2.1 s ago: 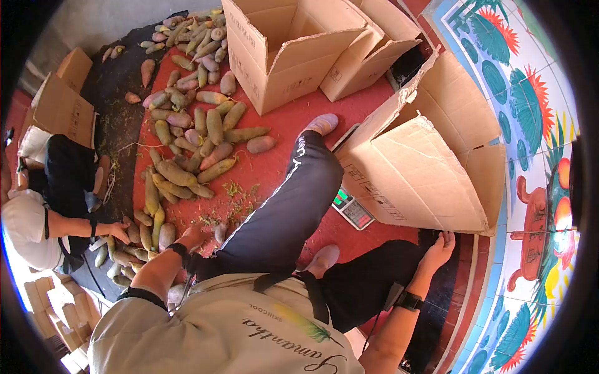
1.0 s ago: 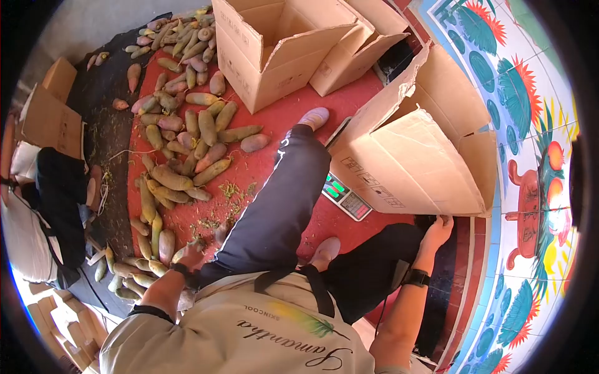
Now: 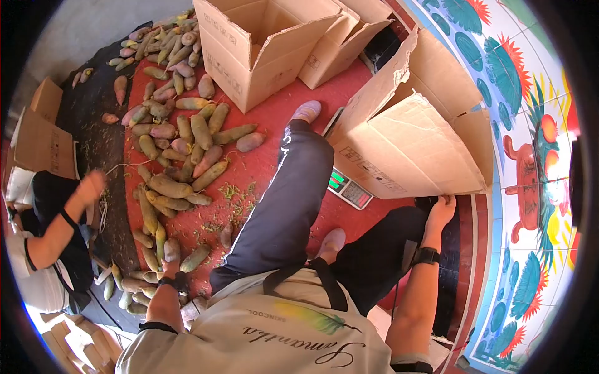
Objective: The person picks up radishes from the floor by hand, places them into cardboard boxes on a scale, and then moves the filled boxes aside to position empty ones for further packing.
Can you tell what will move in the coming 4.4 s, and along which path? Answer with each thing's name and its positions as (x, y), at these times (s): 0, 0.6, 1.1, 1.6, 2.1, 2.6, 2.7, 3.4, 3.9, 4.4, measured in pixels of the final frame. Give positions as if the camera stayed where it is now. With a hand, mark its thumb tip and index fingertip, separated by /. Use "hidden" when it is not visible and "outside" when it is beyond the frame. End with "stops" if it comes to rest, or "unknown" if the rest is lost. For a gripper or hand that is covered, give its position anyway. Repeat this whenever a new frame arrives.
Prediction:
large purple radish: (171, 252) (179, 252) (182, 252) (196, 252) (206, 143) (481, 155) (481, 147) (490, 128) (458, 139) (450, 129)
left hand: (179, 265)/(177, 262) (182, 258)/(175, 254) (187, 261)/(174, 247) (202, 253)/(192, 238) (182, 145)/(168, 128) (437, 132)/(414, 90) (457, 136)/(430, 88) (418, 136)/(430, 96) (406, 121)/(416, 98) (412, 117)/(418, 97)
right hand: (442, 197)/(447, 190) (445, 195)/(450, 189) (455, 205)/(464, 199) (453, 220)/(462, 214) (455, 225)/(465, 219) (460, 209)/(481, 169) (466, 201)/(484, 159) (503, 158)/(511, 145) (466, 146)/(471, 140) (448, 134)/(450, 126)

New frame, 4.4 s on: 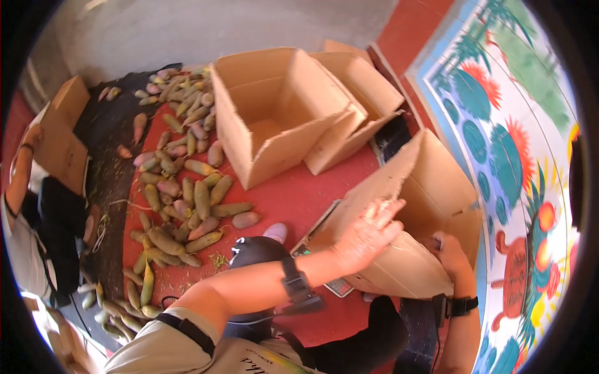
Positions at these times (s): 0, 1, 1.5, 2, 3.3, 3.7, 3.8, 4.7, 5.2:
large purple-green radish: (166, 348) (166, 348) (166, 348) (166, 348) (166, 348) (173, 348) (169, 349) (211, 270) (352, 329)
left hand: (386, 243)/(395, 226) (390, 233)/(393, 222) (384, 244)/(391, 215) (196, 244)/(192, 233) (162, 350)/(148, 344) (163, 350)/(160, 349) (167, 352)/(159, 347) (196, 286)/(198, 264) (320, 347)/(333, 319)
right hand: (428, 249)/(432, 239) (437, 222)/(435, 232) (430, 270)/(435, 256) (409, 311)/(423, 299) (401, 297)/(406, 288) (402, 303)/(407, 296) (399, 305)/(403, 299) (387, 320)/(393, 307) (370, 364)/(382, 325)

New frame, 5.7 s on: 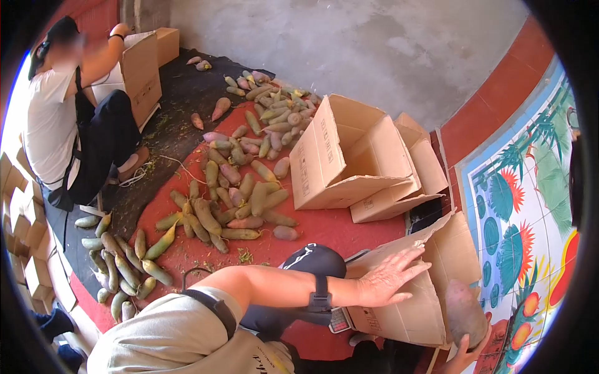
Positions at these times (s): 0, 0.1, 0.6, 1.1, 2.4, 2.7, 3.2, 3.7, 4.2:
green radish with yellow end: (191, 310) (191, 310) (191, 310) (191, 310) (191, 310) (191, 310) (191, 310) (194, 310) (204, 290)
left hand: (407, 295)/(428, 261) (403, 289)/(423, 257) (401, 287)/(417, 255) (398, 290)/(416, 256) (248, 261)/(254, 245) (162, 292)/(161, 289) (187, 323)/(191, 304) (184, 323)/(177, 316) (197, 288)/(195, 286)
right hand: (466, 332)/(486, 320) (463, 325)/(485, 314) (437, 307)/(442, 301) (429, 308)/(427, 306) (427, 318)/(436, 307) (404, 327)/(411, 317) (394, 336)/(399, 325) (390, 334)/(392, 325) (381, 337)/(383, 331)

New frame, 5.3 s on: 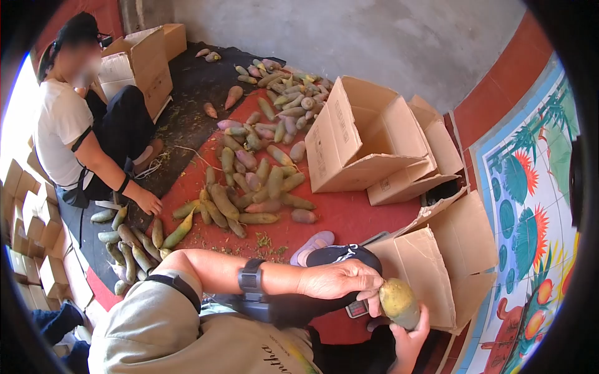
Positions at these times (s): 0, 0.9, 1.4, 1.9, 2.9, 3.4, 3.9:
pale green radish: (180, 318) (180, 318) (180, 318) (192, 326) (197, 298) (242, 217) (340, 261)
left hand: (381, 281)/(365, 304) (190, 293)/(188, 291) (177, 335)/(177, 324) (184, 319)/(172, 311) (204, 286)/(203, 284) (245, 227)/(245, 207) (326, 268)/(341, 249)
right hand: (394, 326)/(418, 302) (464, 299)/(463, 297) (465, 289)/(466, 288) (467, 288)/(468, 287) (461, 294)/(463, 297) (435, 280)/(441, 273) (340, 261)/(347, 244)

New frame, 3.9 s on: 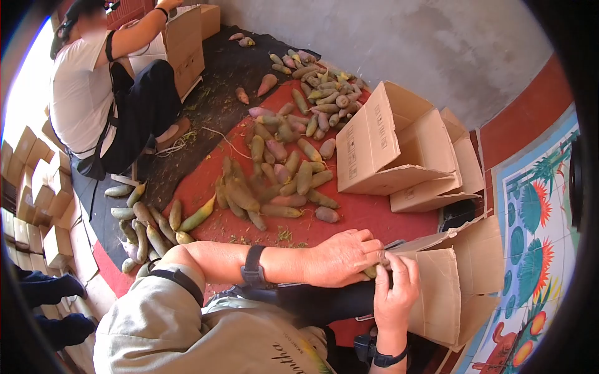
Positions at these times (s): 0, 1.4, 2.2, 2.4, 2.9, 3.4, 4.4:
plump green radish: (216, 306) (216, 306) (216, 306) (216, 306) (222, 305) (214, 292) (338, 275)
left hand: (362, 274)/(381, 257) (195, 285)/(192, 283) (196, 313)/(198, 302) (209, 308)/(216, 295) (220, 305)/(223, 299) (213, 287)/(214, 278) (323, 266)/(328, 251)
right hand: (379, 269)/(389, 253) (479, 313)/(475, 318) (483, 297)/(479, 300) (477, 291)/(476, 293) (472, 294)/(471, 299) (468, 295)/(469, 297) (373, 302)/(387, 275)

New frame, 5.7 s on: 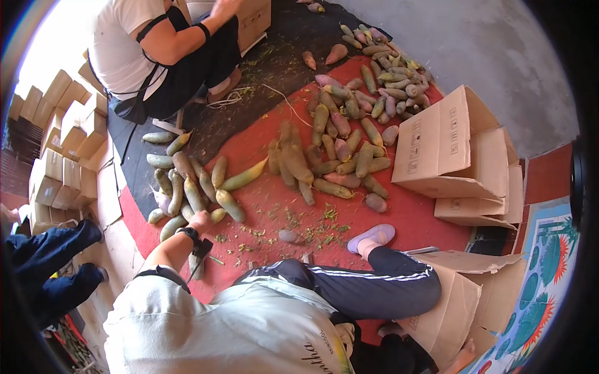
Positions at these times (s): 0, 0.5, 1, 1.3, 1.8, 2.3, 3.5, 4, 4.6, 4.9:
slender green radish with yellow end: (194, 195) (194, 195) (194, 195) (199, 194) (209, 201) (332, 205) (473, 348) hidden hidden hidden
thick green radish with yellow end: (230, 205) (230, 205) (230, 205) (230, 205) (230, 205) (230, 205) (230, 205) (238, 208) (243, 215) (249, 213)
left hand: (215, 220)/(207, 218) (207, 216)/(199, 203) (211, 213)/(206, 204) (221, 209)/(214, 202) (228, 204)/(225, 201) (320, 234)/(327, 227) (227, 203)/(226, 190) (229, 209)/(228, 200) (238, 220)/(232, 216) (257, 217)/(244, 215)
right hand: (474, 339)/(468, 341) (477, 341)/(472, 342) (477, 339)/(472, 341) (476, 341)/(471, 343) (474, 341)/(473, 341) (474, 328)/(477, 323) (478, 355)/(476, 356) (472, 343)/(470, 342) stops

